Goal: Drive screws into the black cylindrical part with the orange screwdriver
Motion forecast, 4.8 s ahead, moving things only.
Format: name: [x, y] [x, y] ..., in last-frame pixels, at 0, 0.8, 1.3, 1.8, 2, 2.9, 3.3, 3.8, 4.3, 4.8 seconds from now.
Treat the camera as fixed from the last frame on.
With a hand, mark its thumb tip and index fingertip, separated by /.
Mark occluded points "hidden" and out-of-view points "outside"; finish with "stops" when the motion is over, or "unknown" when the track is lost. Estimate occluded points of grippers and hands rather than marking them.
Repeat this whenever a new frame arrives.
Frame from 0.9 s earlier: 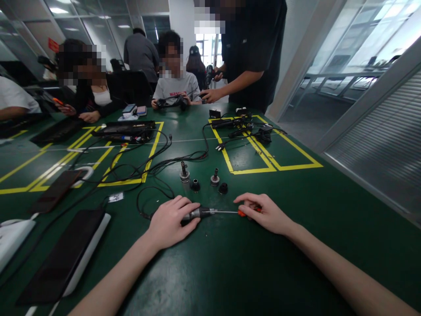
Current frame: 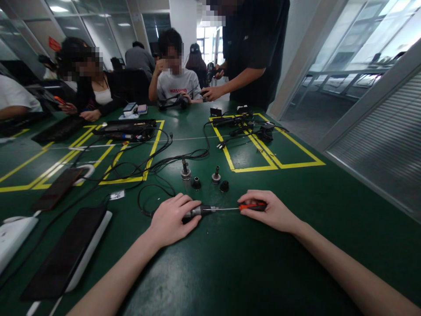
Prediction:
right hand: [238, 210]/[236, 206] [241, 198]/[236, 206] [244, 193]/[239, 203] [246, 191]/[241, 198] [246, 195]/[242, 189] [245, 195]/[241, 195] [245, 198]/[242, 197] [246, 198]/[241, 196] [243, 200]/[240, 197] [243, 203]/[242, 202]

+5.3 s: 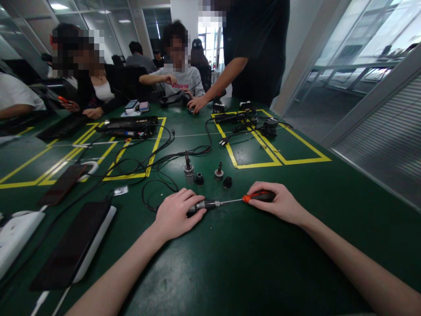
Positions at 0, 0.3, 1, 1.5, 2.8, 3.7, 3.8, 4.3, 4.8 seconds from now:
right hand: [247, 200]/[247, 199] [247, 203]/[247, 201] [250, 203]/[248, 205] [247, 203]/[240, 204] [243, 202]/[235, 203] [246, 201]/[233, 201] [245, 201]/[233, 199] [246, 200]/[235, 197] [248, 196]/[241, 200]

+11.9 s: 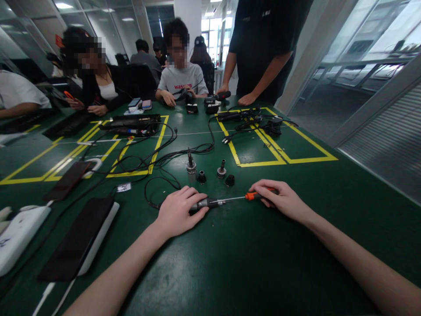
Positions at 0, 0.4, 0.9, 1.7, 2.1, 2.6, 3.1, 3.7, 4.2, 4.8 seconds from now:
orange and black screwdriver: [251, 196] [251, 198] [251, 197] [250, 198] [250, 198] [249, 199] [250, 201] [250, 205] [248, 204] [249, 202]
right hand: [253, 185]/[249, 195] [253, 186]/[247, 197] [251, 191]/[247, 195] [249, 198]/[246, 198] [250, 195]/[243, 197] [248, 201]/[241, 199] [249, 205]/[241, 203] [249, 209]/[241, 206] [247, 207]/[235, 209] [245, 205]/[238, 205]

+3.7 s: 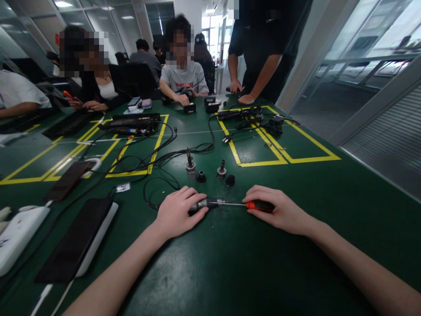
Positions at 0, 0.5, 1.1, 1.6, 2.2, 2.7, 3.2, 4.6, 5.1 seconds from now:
orange and black screwdriver: [251, 205] [248, 204] [249, 202] [249, 202] [251, 201] [251, 202] [252, 199] [250, 197] [250, 195]
right hand: [249, 209]/[241, 206] [247, 207]/[235, 209] [245, 205]/[238, 206] [248, 204]/[240, 204] [249, 204]/[242, 197] [250, 198]/[242, 197] [249, 201]/[246, 191] [250, 192]/[252, 198] [250, 197]/[249, 195]

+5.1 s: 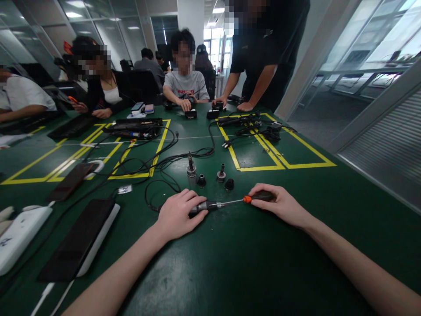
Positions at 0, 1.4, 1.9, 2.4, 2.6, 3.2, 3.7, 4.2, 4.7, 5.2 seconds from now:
right hand: [249, 201]/[248, 199] [251, 199]/[247, 194] [251, 202]/[246, 197] [253, 201]/[240, 194] [252, 202]/[241, 199] [249, 198]/[241, 201] [250, 199]/[242, 198] [251, 202]/[244, 201] [251, 203]/[242, 202] [251, 207]/[242, 205]

